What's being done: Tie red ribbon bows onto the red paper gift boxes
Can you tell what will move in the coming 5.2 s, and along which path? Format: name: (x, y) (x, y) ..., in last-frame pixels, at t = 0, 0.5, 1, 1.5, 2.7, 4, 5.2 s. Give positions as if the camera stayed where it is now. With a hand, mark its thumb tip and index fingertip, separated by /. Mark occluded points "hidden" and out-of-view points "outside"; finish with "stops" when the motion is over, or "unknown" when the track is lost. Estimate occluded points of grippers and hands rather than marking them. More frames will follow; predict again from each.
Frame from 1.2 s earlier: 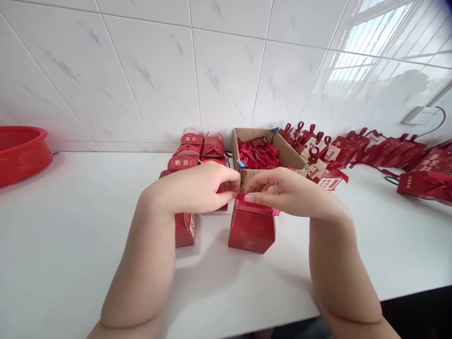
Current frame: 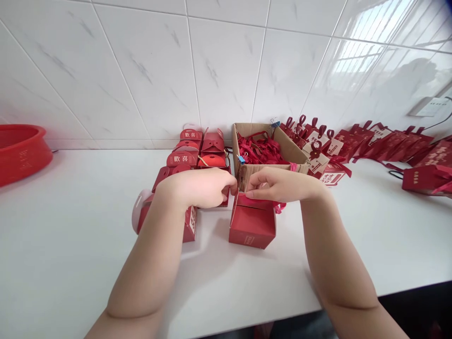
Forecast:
red satin ribbon: (254, 202) (254, 202) (256, 201) (257, 199) (244, 199) (244, 206) (251, 206)
left hand: (223, 198)/(231, 199) (229, 199)/(227, 205) (233, 168)/(224, 176) (223, 136)/(228, 146) (188, 128)/(184, 141) (158, 83)/(159, 87) (206, 104)/(200, 74)
right hand: (247, 196)/(253, 202) (241, 194)/(246, 201) (261, 180)/(259, 182) (286, 209)/(276, 194) (284, 204)/(295, 205) (322, 210)/(321, 206) (307, 118)/(299, 129)

